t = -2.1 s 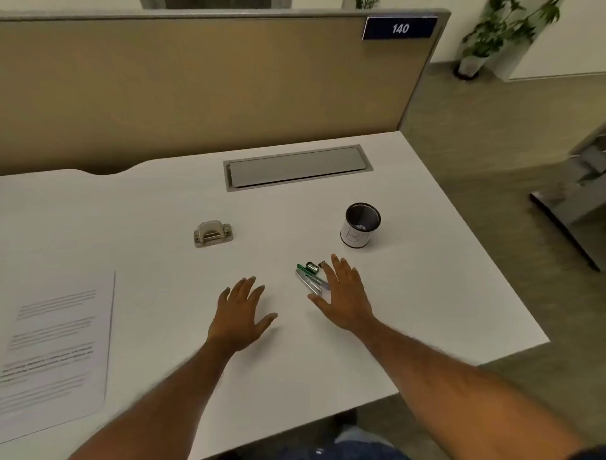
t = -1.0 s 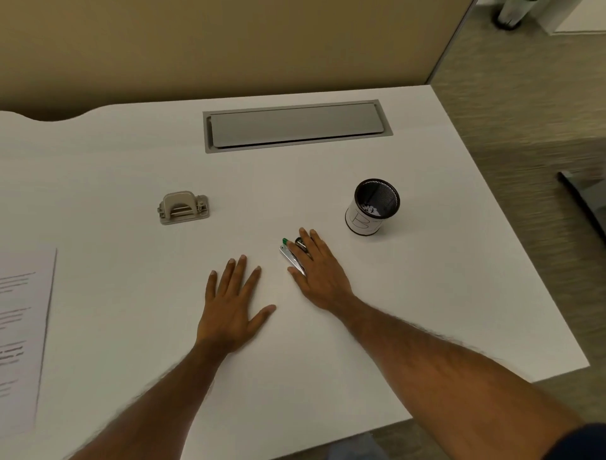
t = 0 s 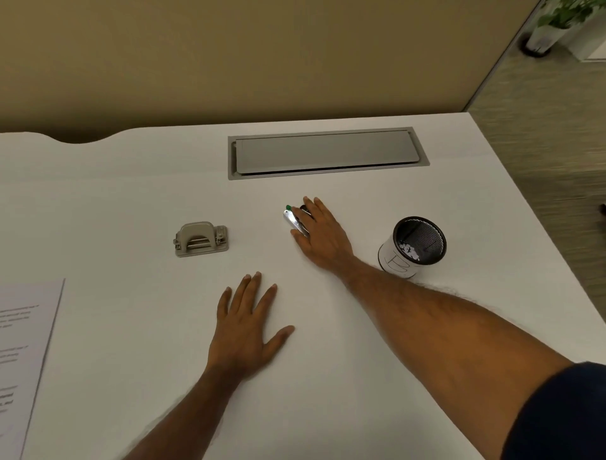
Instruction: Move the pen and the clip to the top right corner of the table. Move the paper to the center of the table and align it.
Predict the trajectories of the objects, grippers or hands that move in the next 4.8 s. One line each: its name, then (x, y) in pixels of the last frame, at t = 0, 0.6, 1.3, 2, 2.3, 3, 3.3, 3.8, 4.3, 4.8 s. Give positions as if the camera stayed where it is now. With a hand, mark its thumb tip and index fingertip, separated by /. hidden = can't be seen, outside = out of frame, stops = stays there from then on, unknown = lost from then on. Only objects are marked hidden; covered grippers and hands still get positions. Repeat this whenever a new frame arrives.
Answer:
bunch of pens and binder clips: (299, 219) (295, 199) (305, 204) stops
left hand: (289, 323)/(273, 285) (288, 323)/(272, 287) (282, 327)/(265, 288) (163, 419)/(150, 358) (79, 444)/(71, 386) outside outside outside outside outside
right hand: (297, 230)/(297, 206) (293, 209)/(295, 188) (291, 247)/(302, 213) (223, 362)/(242, 311) (162, 409)/(187, 346) (15, 415)/(49, 375) (15, 378)/(49, 361) (3, 386)/(34, 369) (6, 385)/(24, 376) (4, 385)/(39, 366)

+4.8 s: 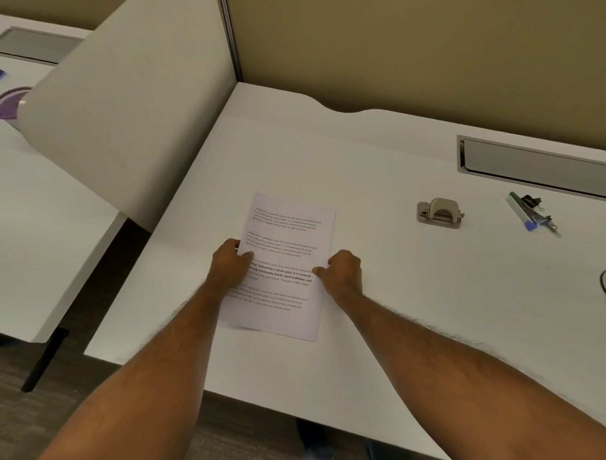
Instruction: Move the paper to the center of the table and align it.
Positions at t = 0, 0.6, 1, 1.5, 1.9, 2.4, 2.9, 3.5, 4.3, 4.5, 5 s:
printed white paper sheets: (282, 265) (285, 263) (312, 271) (358, 281) (405, 280) (441, 277) (437, 277) (441, 281) (438, 267) (436, 266) (431, 262)
left hand: (250, 250)/(243, 247) (250, 259)/(258, 253) (278, 264)/(284, 254) (327, 269)/(331, 261) (347, 271)/(361, 274) (424, 298)/(410, 282) (401, 287)/(394, 271) (405, 272)/(404, 262) (397, 240)/(396, 235) (396, 238)/(394, 233) (391, 234)/(389, 231)
right hand: (315, 269)/(331, 265) (331, 251)/(341, 250) (345, 261)/(337, 257) (400, 275)/(396, 266) (448, 284)/(445, 272) (478, 294)/(475, 284) (524, 285)/(515, 272) (509, 269)/(502, 270) (505, 262)/(499, 264) (503, 259)/(496, 262) (503, 256)/(497, 254)

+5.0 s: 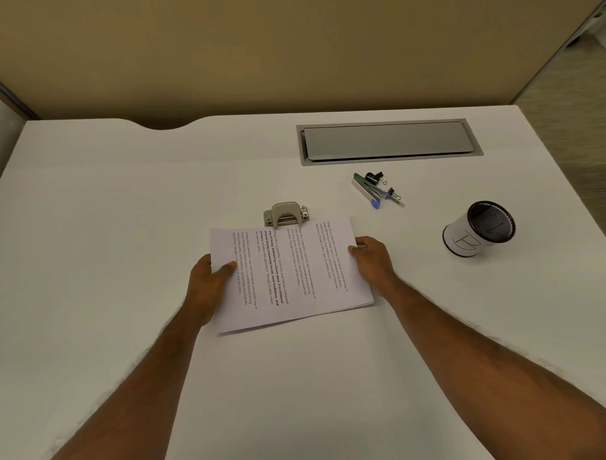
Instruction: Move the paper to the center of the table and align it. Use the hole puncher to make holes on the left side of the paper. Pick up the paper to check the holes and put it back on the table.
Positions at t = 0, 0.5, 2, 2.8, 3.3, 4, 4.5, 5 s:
printed white paper sheets: (289, 273) (284, 268) (282, 267) (278, 267) (283, 267) (285, 275) (289, 303) (286, 317)
left hand: (230, 262)/(232, 257) (223, 253)/(228, 249) (224, 252)/(223, 248) (223, 253)/(224, 250) (224, 255)/(225, 250) (224, 265)/(229, 261) (225, 298)/(231, 290) (223, 321)/(229, 311)
right hand: (353, 245)/(351, 243) (348, 242)/(350, 237) (256, 191)/(259, 172) (258, 194)/(259, 170) (250, 198)/(258, 171) (336, 223)/(341, 213) (377, 295)/(384, 320) (313, 352)/(311, 338)

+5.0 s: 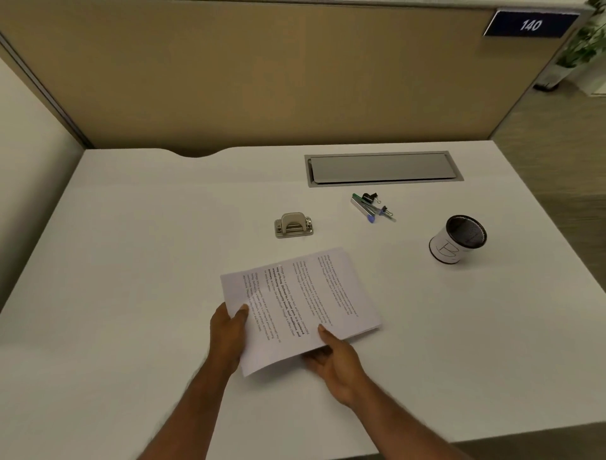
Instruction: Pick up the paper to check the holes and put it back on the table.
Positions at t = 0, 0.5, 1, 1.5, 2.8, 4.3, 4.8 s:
printed white paper sheets: (294, 304) (303, 303) (306, 265) (298, 260) (298, 279) (292, 241) (294, 239)
left hand: (243, 306)/(247, 299) (235, 311)/(235, 299) (258, 263)/(264, 262) (260, 278)/(260, 268) (273, 269)/(261, 255) (264, 255)/(264, 244) (237, 255)/(229, 240)
right hand: (316, 332)/(315, 324) (330, 319)/(330, 301) (337, 275)/(335, 259) (327, 269)/(329, 255) (327, 259)/(333, 247) (343, 274)/(356, 257) (358, 273)/(362, 254)

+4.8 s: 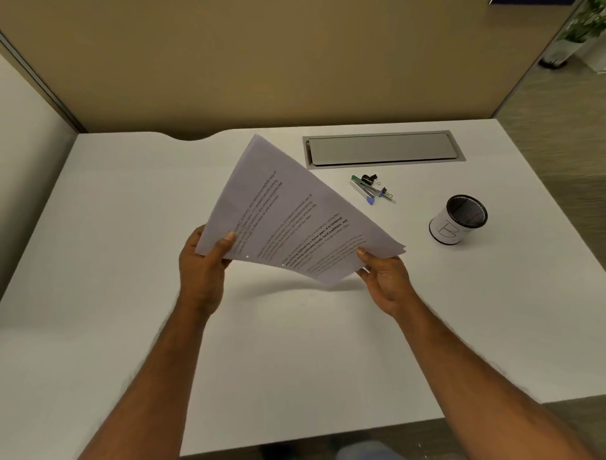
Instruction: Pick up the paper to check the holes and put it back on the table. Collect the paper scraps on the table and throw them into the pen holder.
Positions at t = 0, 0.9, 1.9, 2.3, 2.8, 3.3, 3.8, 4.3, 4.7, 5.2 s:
printed white paper sheets: (292, 220) (303, 240) (285, 263) (240, 283) (183, 302) (142, 316) stops
left hand: (233, 236)/(225, 221) (236, 250)/(234, 241) (249, 277)/(256, 273) (194, 297)/(202, 295) (135, 311)/(135, 308) (91, 319)/(88, 312) (92, 323)/(87, 314) (167, 299)/(143, 278) (240, 301)/(220, 272) (278, 269)/(259, 245)
right hand: (356, 253)/(361, 235) (359, 243)/(363, 232) (351, 265)/(342, 264) (288, 285)/(284, 285) (227, 306)/(226, 306) (183, 319)/(183, 322) (177, 318)/(187, 319) (228, 312)/(232, 288) (282, 296)/(291, 264) (297, 260)/(308, 232)

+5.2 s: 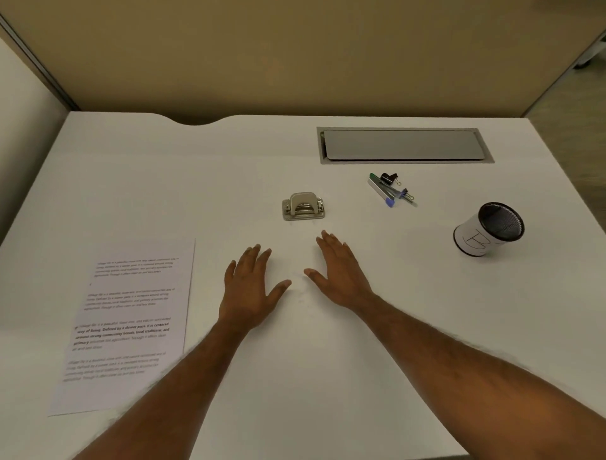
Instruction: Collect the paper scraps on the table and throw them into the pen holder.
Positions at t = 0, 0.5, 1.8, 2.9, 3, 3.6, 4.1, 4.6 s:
tiny paper scraps: (302, 299) (302, 299) (302, 299) (302, 299) (302, 299) hidden hidden (314, 310)
left hand: (288, 278)/(267, 248) (289, 261)/(271, 239) (284, 260)/(270, 243) (280, 266)/(269, 249) (280, 265)/(269, 247) (276, 282)/(272, 260) (269, 302)/(262, 272) (316, 335)/(289, 294)
right hand: (308, 266)/(321, 235) (296, 254)/(303, 225) (297, 256)/(300, 237) (304, 244)/(310, 227) (302, 243)/(310, 228) (300, 307)/(289, 275) (293, 330)/(277, 293) (344, 301)/(338, 273)

